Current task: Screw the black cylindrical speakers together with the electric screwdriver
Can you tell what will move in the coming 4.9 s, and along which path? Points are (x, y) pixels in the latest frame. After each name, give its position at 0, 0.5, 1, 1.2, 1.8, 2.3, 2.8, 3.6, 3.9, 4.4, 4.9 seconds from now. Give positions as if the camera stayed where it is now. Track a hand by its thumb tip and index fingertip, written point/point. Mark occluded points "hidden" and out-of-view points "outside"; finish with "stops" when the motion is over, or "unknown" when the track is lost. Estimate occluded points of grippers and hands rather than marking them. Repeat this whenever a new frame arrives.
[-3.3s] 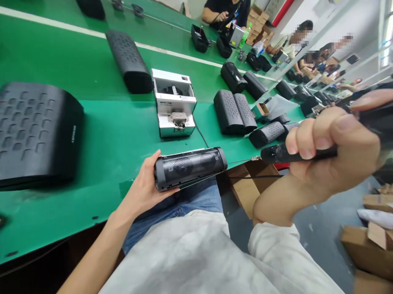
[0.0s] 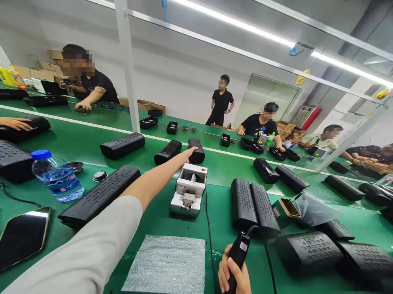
black electric screwdriver: (237, 257) (238, 269) outside outside (203, 160) (194, 164) (151, 177) (147, 193) (150, 193) (201, 184) (201, 159)
black cylindrical speaker: hidden (181, 172) (184, 248) (179, 261) (172, 264) (174, 260) (172, 262) (173, 270) (170, 267) (175, 262) (175, 262)
right hand: (230, 254)/(224, 251) (232, 264)/(232, 259) outside outside/(337, 272) (182, 160)/(194, 162) (174, 158)/(189, 162) (142, 169)/(149, 167) (127, 196)/(135, 195) (126, 195)/(135, 197) (185, 164)/(199, 166) (180, 162)/(193, 161)

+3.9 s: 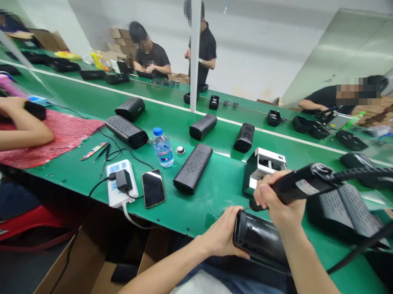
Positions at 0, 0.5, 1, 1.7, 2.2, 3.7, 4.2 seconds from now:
black electric screwdriver: (295, 186) outside (357, 156) (371, 190) (348, 184) (358, 151) outside
left hand: (249, 266)/(244, 209) (247, 211)/(241, 174) (266, 166)/(260, 144) (244, 248)/(241, 194) (248, 252)/(248, 205) (246, 253)/(245, 203) (247, 254)/(245, 203)
right hand: (257, 181)/(266, 185) outside (325, 155)/(318, 153) (335, 174)/(354, 177) (297, 183)/(309, 184) (331, 152)/(323, 149) (351, 177)/(372, 179)

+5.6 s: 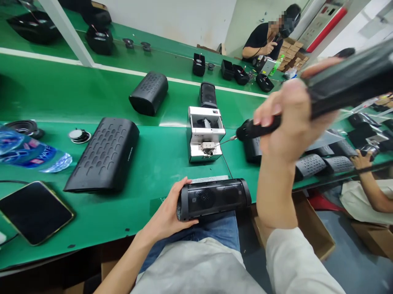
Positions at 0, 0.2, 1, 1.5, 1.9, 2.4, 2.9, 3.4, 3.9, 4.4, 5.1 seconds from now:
black electric screwdriver: (322, 94) (285, 80) (282, 87) (270, 85) (286, 105) (313, 130) (269, 160) (280, 142) (278, 85) (256, 77) (360, 139)
left hand: (196, 218)/(187, 179) (196, 218)/(187, 178) (197, 217)/(188, 177) (198, 217)/(188, 177) (198, 217)/(188, 176) (197, 216)/(189, 176) (201, 233)/(191, 182) (198, 221)/(189, 180) (196, 216)/(190, 179) (197, 219)/(189, 179) (196, 215)/(189, 177)
right hand: (288, 77)/(308, 77) (235, 85)/(245, 96) (229, 85)/(241, 95) (229, 80)/(239, 91) (244, 103)/(259, 103) (266, 126)/(283, 120) (243, 158)/(260, 152) (242, 149)/(257, 146) (241, 79)/(244, 95) (216, 85)/(227, 91) (311, 113)/(342, 120)

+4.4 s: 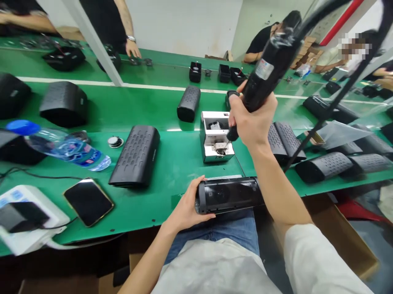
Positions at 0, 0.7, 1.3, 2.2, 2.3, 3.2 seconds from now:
black electric screwdriver: (261, 80) (358, 124) (350, 128) (319, 138) (314, 131) (272, 90)
right hand: (226, 90)/(236, 94) (310, 105)/(341, 109) (301, 129)/(317, 127) (277, 140)/(291, 140) (278, 137)/(290, 136) (246, 91)/(248, 98)

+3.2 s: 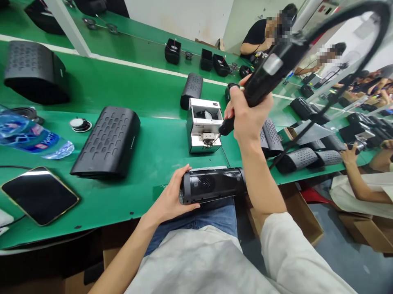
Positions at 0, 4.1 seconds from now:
black electric screwdriver: (265, 78) (314, 124)
left hand: (199, 203)/(190, 166) (190, 219)/(179, 190)
right hand: (240, 74)/(240, 86) (317, 97)/(324, 97)

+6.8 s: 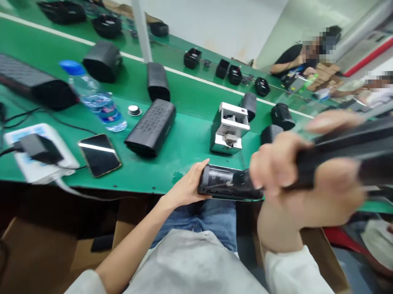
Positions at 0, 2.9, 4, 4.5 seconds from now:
black electric screwdriver: hidden (371, 160) (288, 72) (367, 126)

